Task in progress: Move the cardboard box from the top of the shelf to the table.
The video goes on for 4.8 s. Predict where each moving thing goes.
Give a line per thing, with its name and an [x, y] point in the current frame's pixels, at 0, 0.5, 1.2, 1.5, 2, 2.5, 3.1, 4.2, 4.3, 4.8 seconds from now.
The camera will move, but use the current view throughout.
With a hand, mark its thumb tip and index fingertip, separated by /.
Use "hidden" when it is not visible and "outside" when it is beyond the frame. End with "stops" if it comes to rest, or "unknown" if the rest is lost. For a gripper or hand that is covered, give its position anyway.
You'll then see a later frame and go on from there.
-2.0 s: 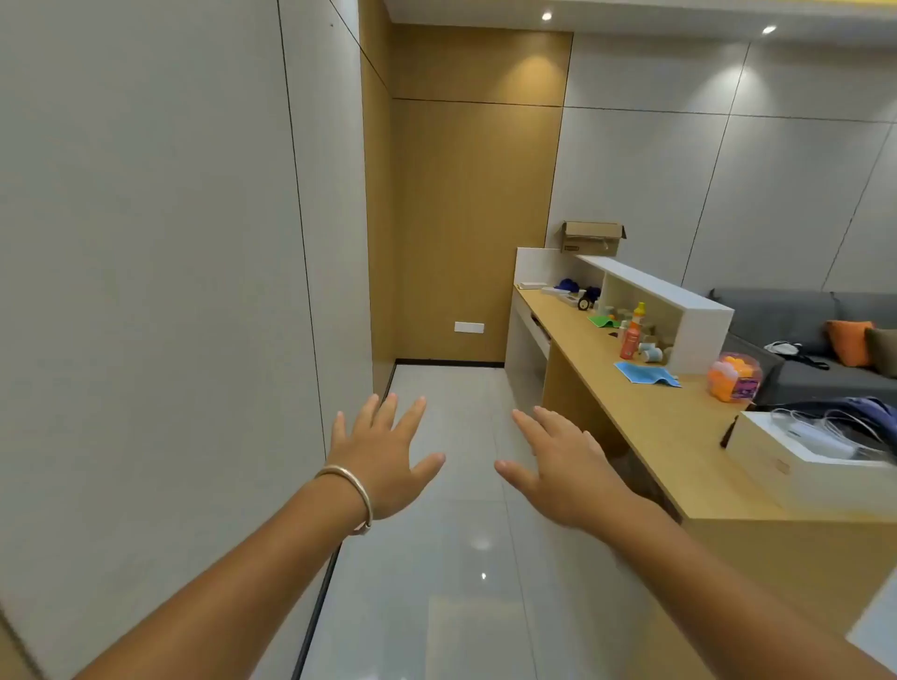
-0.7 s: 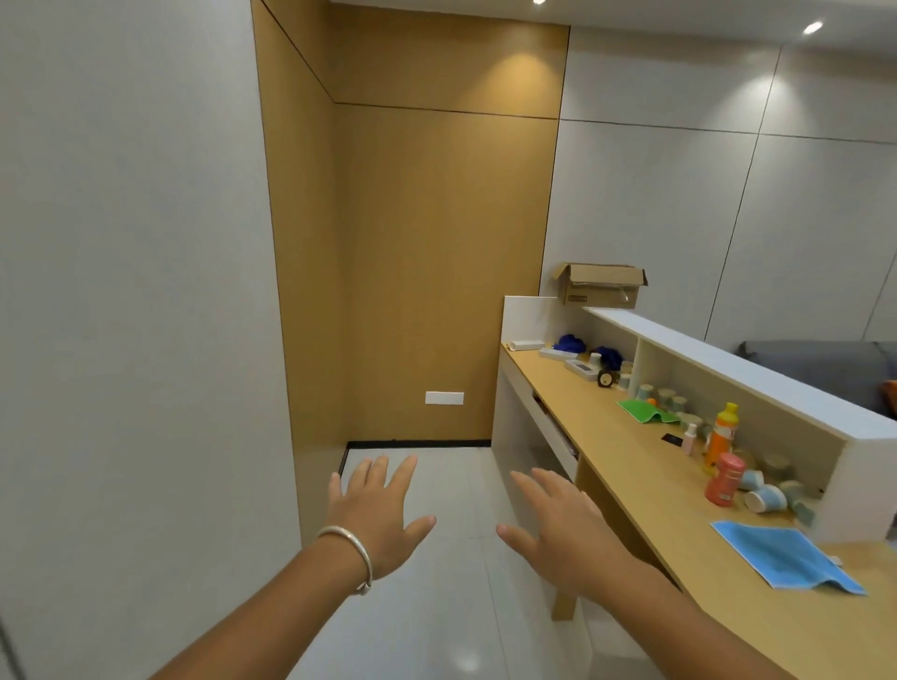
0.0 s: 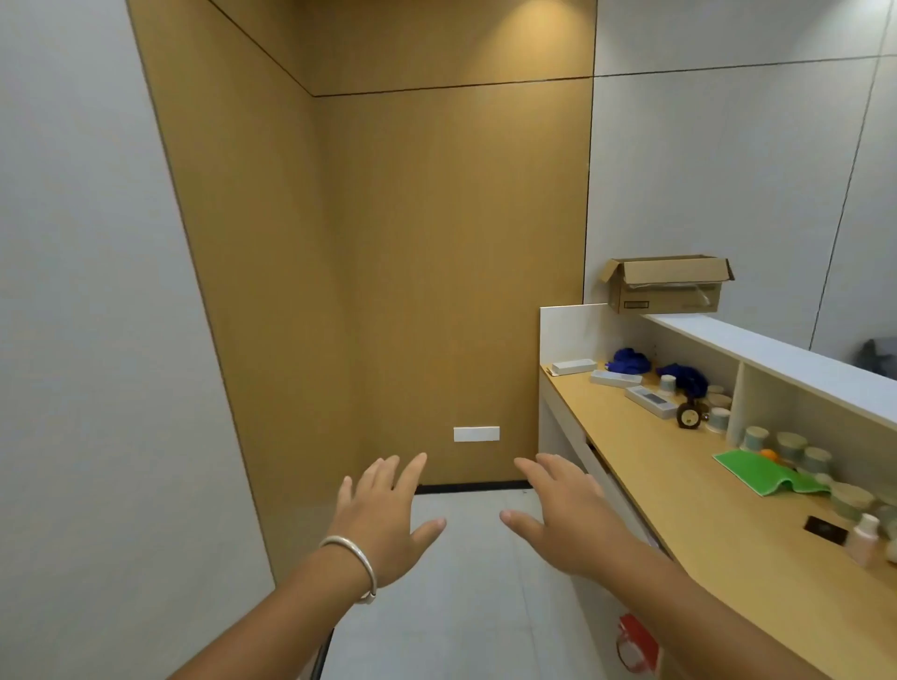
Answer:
open cardboard box: [666, 285] [666, 285] [666, 285] [666, 285] [666, 285] [666, 285] [659, 287] [668, 305] [664, 309] [632, 372]
left hand: [441, 512]/[419, 448] [481, 408]/[468, 374] [485, 341]/[479, 325] [501, 320]/[493, 307] [534, 307]/[532, 296] [578, 294]/[583, 282] [632, 271]/[635, 259] [588, 288]/[588, 285] [580, 292]/[580, 290] [554, 325]/[555, 323]
right hand: [501, 506]/[517, 452] [514, 411]/[525, 380] [505, 344]/[516, 326] [516, 323]/[524, 308] [545, 309]/[554, 298] [581, 300]/[595, 289] [621, 286]/[635, 274] [596, 282]/[601, 281] [589, 286]/[593, 286] [558, 322]/[562, 323]

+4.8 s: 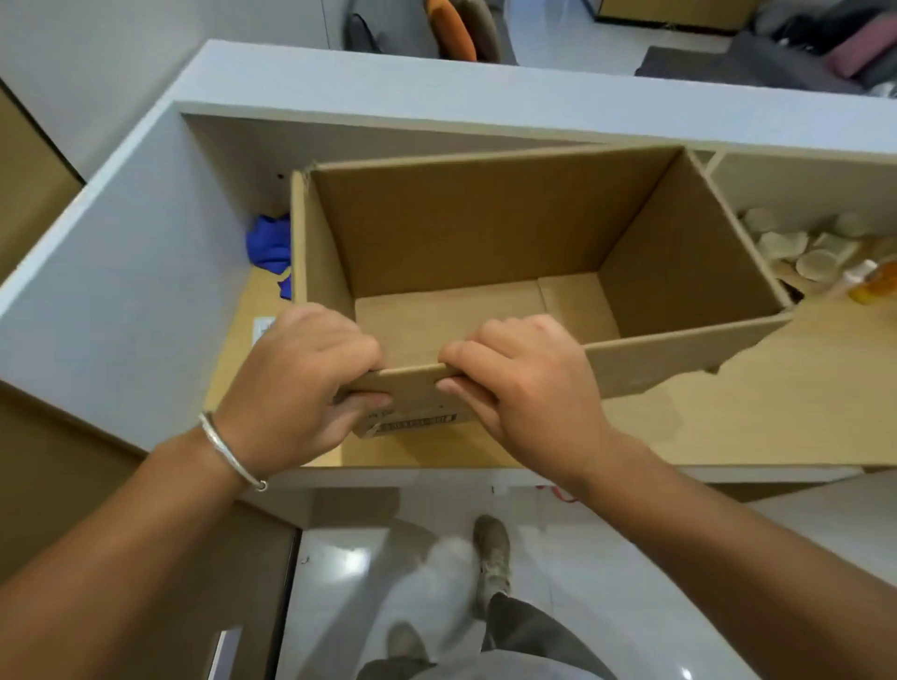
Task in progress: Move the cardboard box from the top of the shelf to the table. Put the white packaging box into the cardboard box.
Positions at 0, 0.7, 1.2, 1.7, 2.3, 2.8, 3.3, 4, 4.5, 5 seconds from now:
open cardboard box: [519, 287] [515, 363] [522, 402] [558, 436] [519, 421] stops
long white box with barcode: [262, 329] [262, 329] [262, 329] [262, 329] [262, 329] [285, 381] [301, 379] [377, 291] [463, 383] [463, 433]
flat white packaging box: [393, 319] [393, 319] [393, 319] [393, 319] [393, 319] [393, 319] [394, 323] [459, 194] [549, 296] [543, 380]
left hand: [381, 390]/[366, 380] [413, 439]/[399, 438] [433, 425]/[435, 450] [478, 425]/[474, 458] [403, 374]/[411, 360] [315, 353]/[267, 315] [310, 357]/[281, 313] [417, 259]/[403, 173] [482, 379]/[523, 301] [456, 318]/[450, 272]
right hand: [444, 374]/[449, 363] [469, 426]/[464, 418] [570, 393]/[535, 358] [582, 362]/[552, 318] [481, 319]/[470, 268] [393, 264]/[353, 230] [406, 305]/[366, 292] [490, 209]/[463, 134] [592, 296]/[572, 224] [558, 306]/[534, 255]

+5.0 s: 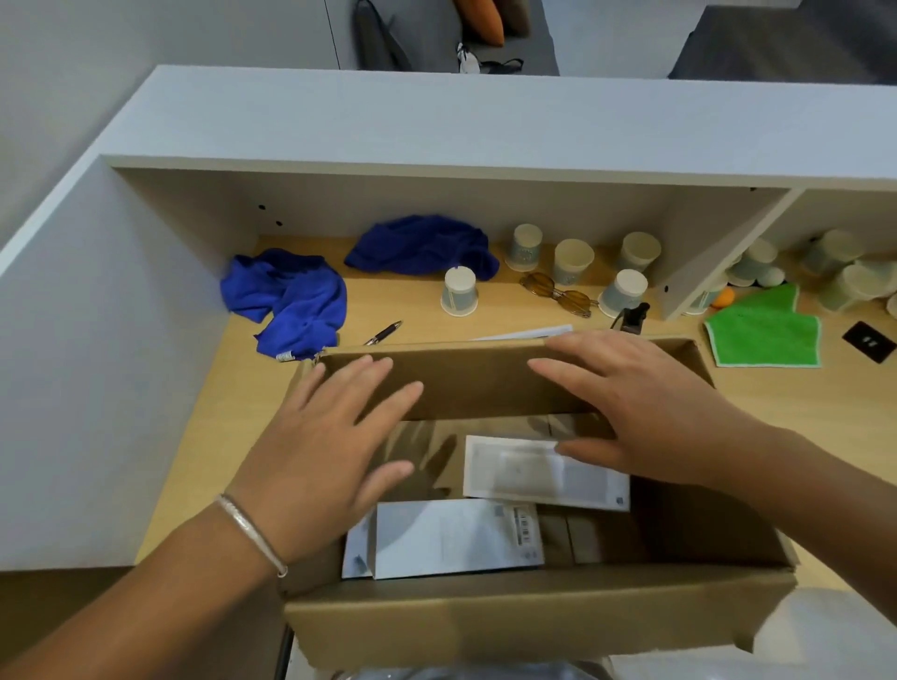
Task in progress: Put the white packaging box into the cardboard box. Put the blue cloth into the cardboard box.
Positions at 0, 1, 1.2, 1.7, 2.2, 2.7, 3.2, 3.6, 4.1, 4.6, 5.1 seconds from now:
blue cloth: [286, 300] [307, 317] [320, 326] [319, 345] [364, 330] [452, 517] stops
blue cloth: [422, 247] [422, 247] [422, 247] [422, 247] [422, 247] [422, 247] [422, 247] [422, 247] [444, 262] [386, 271] [401, 286]
black pen: [383, 334] [383, 334] [356, 364] [371, 343] [483, 283] [513, 474] stops
blue and white paper cup: [460, 290] [460, 290] [460, 290] [460, 290] [460, 290] [460, 290] [460, 290] [460, 290] [464, 315] [459, 294] [525, 313]
left hand: [414, 465]/[414, 387] [310, 313]/[283, 259] [297, 316]/[291, 291] [268, 313]/[268, 311] [281, 301]/[293, 298] [423, 442]/[434, 323] [366, 297]/[357, 241] [393, 275]/[389, 222] [396, 277]/[405, 249] [348, 260]/[355, 237] [356, 300]/[372, 251]
right hand: [555, 444]/[529, 360] [377, 345]/[346, 320] [379, 350]/[355, 339] [374, 313]/[372, 313] [482, 283]/[483, 279] [547, 390]/[527, 322] [478, 330]/[476, 267] [451, 309]/[439, 248] [478, 300]/[451, 283] [464, 289]/[437, 258] [555, 328]/[516, 266]

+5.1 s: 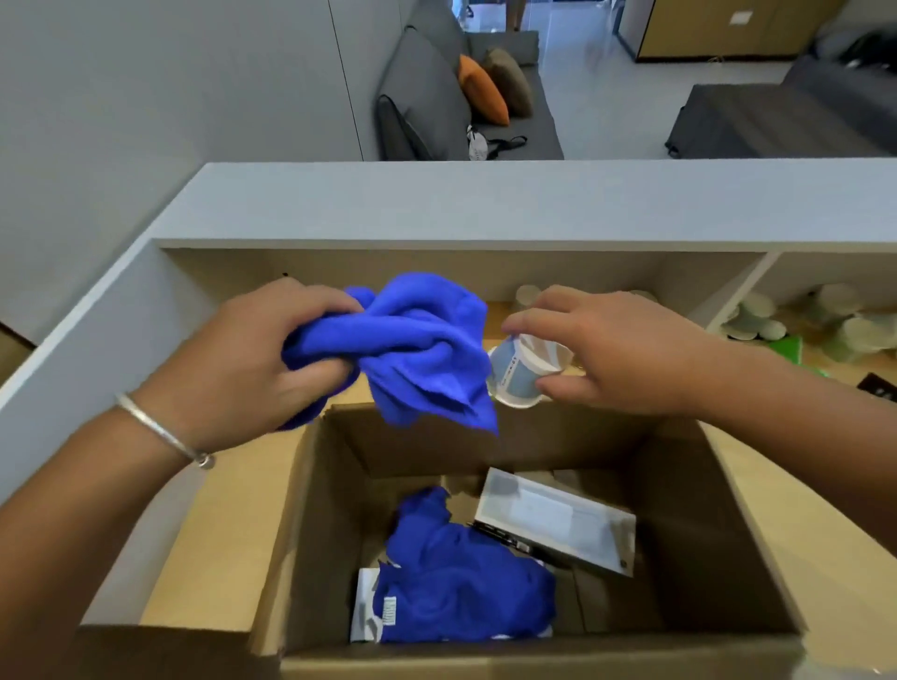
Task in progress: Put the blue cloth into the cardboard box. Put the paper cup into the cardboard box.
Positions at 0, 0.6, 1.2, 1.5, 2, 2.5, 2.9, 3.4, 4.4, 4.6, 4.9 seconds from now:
white power bank box: [522, 400] [522, 400] [522, 400] [522, 400] [526, 414] [536, 434] [521, 402] [444, 361] [425, 535] stops
blue cloth: [404, 348] [455, 541] stops
blue and white paper cup: [524, 370] [570, 497] stops
blue and white paper cup: [626, 343] [626, 343] [626, 343] [624, 347] [613, 359] [629, 352] [626, 344] [610, 332] [595, 594] stops
yellow-tinted sunglasses: [559, 348] [559, 348] [559, 348] [559, 348] [559, 348] [559, 348] [559, 348] [559, 348] [559, 348] [559, 348] [577, 360]
left hand: [356, 366]/[372, 322] [430, 408]/[432, 337] [520, 361]/[518, 317] [534, 396]/[530, 358] [531, 423]/[518, 403] [535, 437]/[526, 424] [537, 399]/[535, 374] [475, 340]/[471, 317] [543, 348]/[544, 303] [562, 346]/[565, 311] [557, 361]/[576, 345]
right hand: [541, 387]/[504, 331] [577, 437]/[551, 355] [634, 353]/[629, 305] [635, 344]/[627, 311] [618, 340]/[611, 315] [643, 341]/[635, 313] [643, 335]/[635, 303] [628, 330]/[606, 280] [658, 362]/[654, 311] [647, 367]/[646, 319] [625, 396]/[617, 344]

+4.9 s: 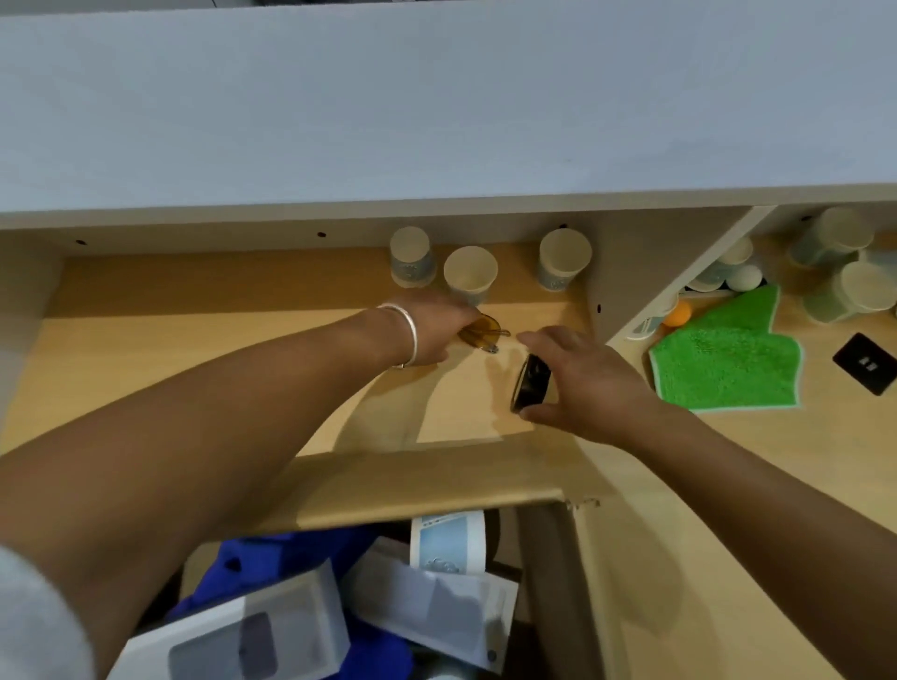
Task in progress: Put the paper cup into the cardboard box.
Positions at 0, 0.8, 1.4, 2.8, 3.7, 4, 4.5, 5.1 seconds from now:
yellow-tinted sunglasses: [479, 334] [439, 299] [251, 535] hidden outside stops
small black alarm clock: [531, 383] [544, 343] [439, 552] [402, 621] stops
blue and white paper cup: [411, 257] [411, 257] [411, 257] [417, 259] [371, 300] [278, 423] [270, 656] [270, 656]
blue and white paper cup: [469, 275] [469, 275] [469, 275] [470, 276] [464, 300] [448, 380] [384, 554] [384, 554]
left hand: [443, 348]/[472, 320] [401, 303]/[430, 294] [76, 670]/[167, 595] [417, 290]/[413, 230] [361, 333]/[345, 244] [167, 603]/[170, 382] outside/[294, 464] [552, 325]/[551, 244]
right hand: [520, 413]/[517, 331] [524, 382]/[523, 304] outside/[216, 640] [470, 318]/[474, 256] [420, 348]/[421, 259] [322, 573]/[317, 386] outside/[343, 463] [647, 403]/[666, 317]

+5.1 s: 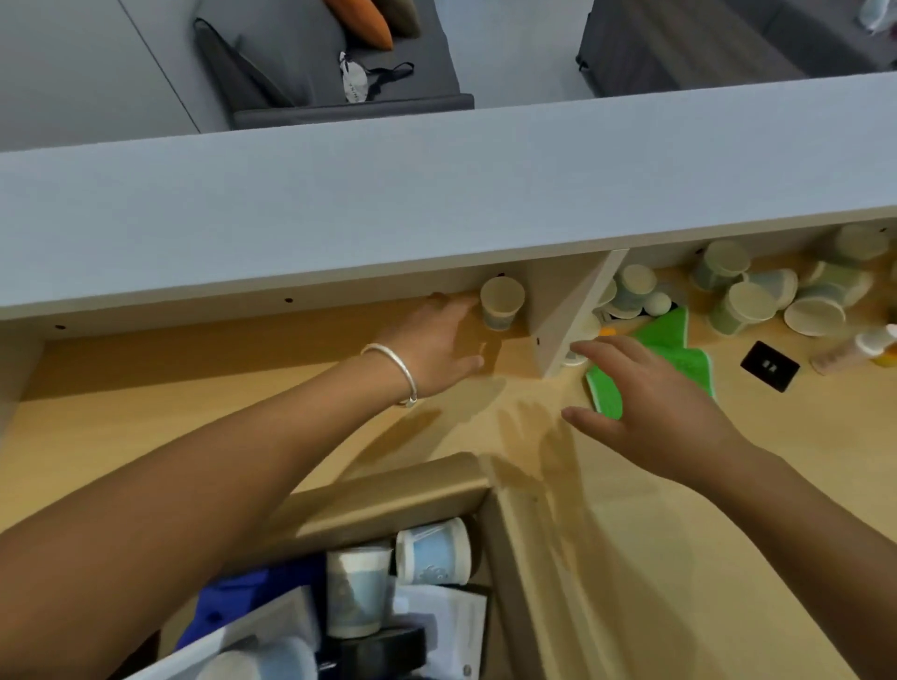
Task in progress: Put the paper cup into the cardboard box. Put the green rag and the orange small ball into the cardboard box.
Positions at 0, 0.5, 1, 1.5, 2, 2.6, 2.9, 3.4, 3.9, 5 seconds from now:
blue and white paper cup: [500, 301] [509, 300] [463, 335] [152, 645] outside stops
blue and white paper cup: [579, 345] [578, 346] [601, 376] [487, 665] outside stops
green rag: [662, 360] [662, 360] [662, 360] [662, 360] [662, 360] [662, 360] [662, 360] [662, 360] [673, 392] outside
small orange ball: [607, 332] [607, 332] [607, 332] [607, 332] [607, 332] [607, 332] [607, 332] [621, 347] [639, 367] outside
left hand: [486, 357]/[478, 291] [521, 325]/[515, 270] [492, 358]/[469, 299] outside/[92, 615] outside [619, 641]/[580, 473] [721, 408]/[717, 330] [600, 350]/[621, 331] [649, 378]/[642, 343] outside
right hand: [563, 411]/[571, 340] [577, 349]/[574, 305] [601, 387]/[603, 340] outside/[484, 564] outside [706, 592]/[684, 471] [793, 435]/[778, 362] [723, 399]/[709, 343] [719, 394]/[707, 378] outside/[373, 629]

